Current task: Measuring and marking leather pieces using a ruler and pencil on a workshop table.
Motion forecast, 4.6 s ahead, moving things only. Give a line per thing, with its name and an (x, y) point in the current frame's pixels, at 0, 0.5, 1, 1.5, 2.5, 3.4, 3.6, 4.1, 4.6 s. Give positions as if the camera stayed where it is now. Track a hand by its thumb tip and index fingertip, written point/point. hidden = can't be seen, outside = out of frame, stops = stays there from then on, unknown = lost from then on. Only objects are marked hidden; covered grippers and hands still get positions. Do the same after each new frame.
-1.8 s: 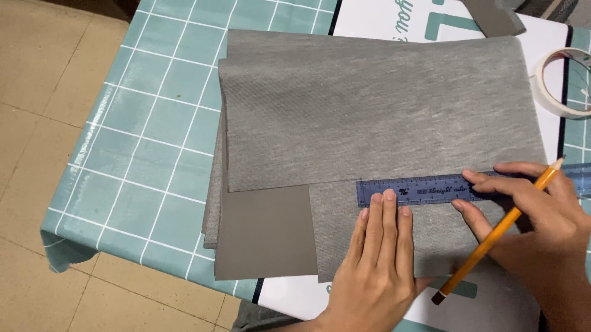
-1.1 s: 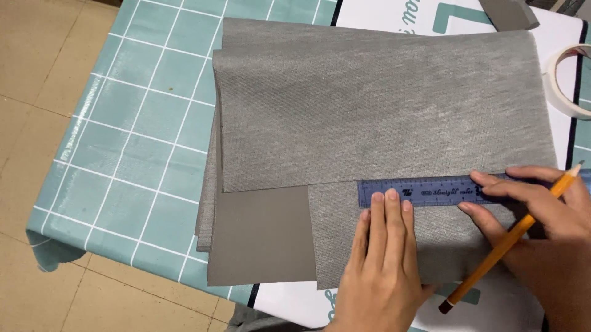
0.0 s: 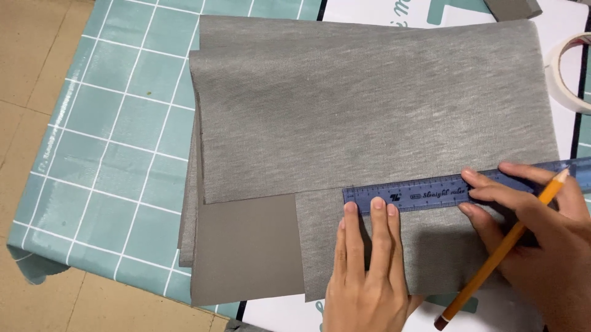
blue transparent ruler: (478, 187) (484, 188) (483, 187) (483, 187) (486, 186) (480, 188) (443, 194) (437, 193) (436, 193)
orange pencil: (503, 248) (509, 245) (509, 245) (511, 244) (515, 244) (506, 249) (469, 256) (463, 253) (463, 252)
left hand: (427, 280)/(391, 211) (413, 264)/(396, 209) (402, 259)/(397, 209) (435, 276)/(393, 211) (431, 274)/(399, 209) (431, 296)/(390, 213) (409, 309)/(351, 215) (407, 303)/(345, 214) (404, 299)/(342, 214)
right hand: (466, 202)/(476, 191) (469, 202)/(481, 191) (470, 201)/(481, 191) (470, 201)/(478, 191) (474, 200)/(494, 188) (474, 204)/(479, 185) (445, 208)/(438, 196) (439, 204)/(435, 193) (436, 205)/(431, 196)

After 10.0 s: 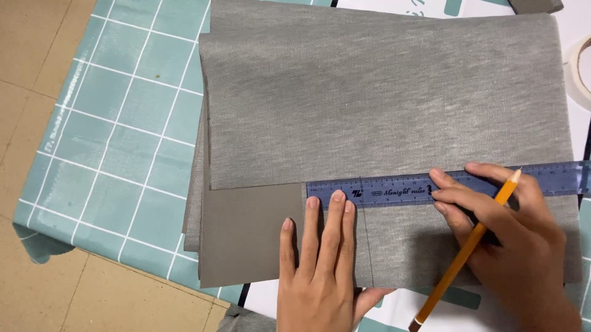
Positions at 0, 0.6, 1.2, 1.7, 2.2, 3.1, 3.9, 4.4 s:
left hand: (405, 285)/(348, 204) (402, 284)/(347, 205) (403, 284)/(349, 204) (404, 286)/(349, 206) (403, 285)/(350, 205) (404, 284)/(350, 205) (404, 286)/(350, 205) (410, 301)/(349, 205)
right hand: (445, 199)/(439, 191) (445, 198)/(439, 191) (447, 198)/(441, 189) (445, 198)/(441, 189) (446, 199)/(440, 189) (447, 199)/(438, 188) (440, 204)/(435, 191) (444, 205)/(428, 202)

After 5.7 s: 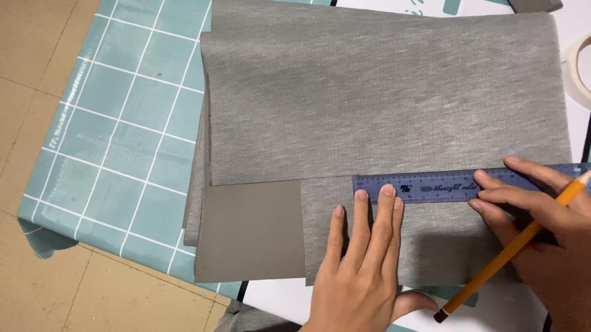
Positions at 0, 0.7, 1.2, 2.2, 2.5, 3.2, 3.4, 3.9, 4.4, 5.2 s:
blue transparent ruler: (491, 184) (493, 183) (491, 181) (459, 184) (441, 186) (434, 184) stops
orange pencil: (514, 245) (517, 244) (516, 254) (499, 251) (491, 244) (482, 242) stops
left hand: (449, 303)/(397, 202) (450, 299)/(399, 202) (439, 284)/(400, 199) (405, 271)/(369, 202) (392, 278)/(357, 201) (406, 288)/(373, 202) (407, 286)/(374, 201) stops
right hand: (480, 196)/(482, 192) (482, 197)/(485, 194) (484, 204)/(489, 194) (473, 208)/(463, 198) (451, 202)/(449, 196) (454, 199)/(443, 196) (457, 198)/(443, 195) stops

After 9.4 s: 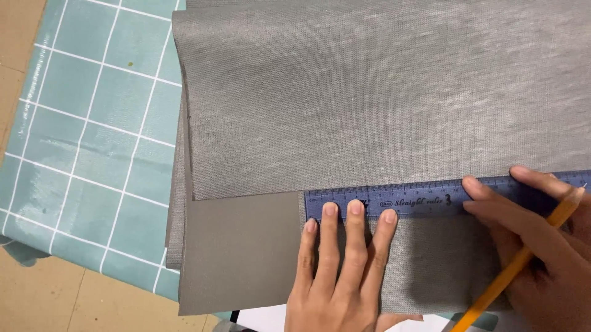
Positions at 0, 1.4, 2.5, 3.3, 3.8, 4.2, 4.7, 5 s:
orange pencil: (516, 263) (519, 279) (524, 268) (527, 272) (530, 237) (532, 199) (508, 163) (507, 164)
left hand: (426, 324)/(390, 217) outside/(401, 211) (446, 323)/(400, 210) (452, 323)/(401, 208) (460, 327)/(412, 209) (429, 274)/(412, 206) (399, 263)/(407, 207) (421, 277)/(408, 208)
right hand: (484, 204)/(472, 205) (486, 208)/(489, 207) (489, 205)/(485, 204) (493, 206)/(486, 203) outside/(556, 202) (413, 183)/(441, 188) (374, 159)/(423, 193) (371, 160)/(421, 193)

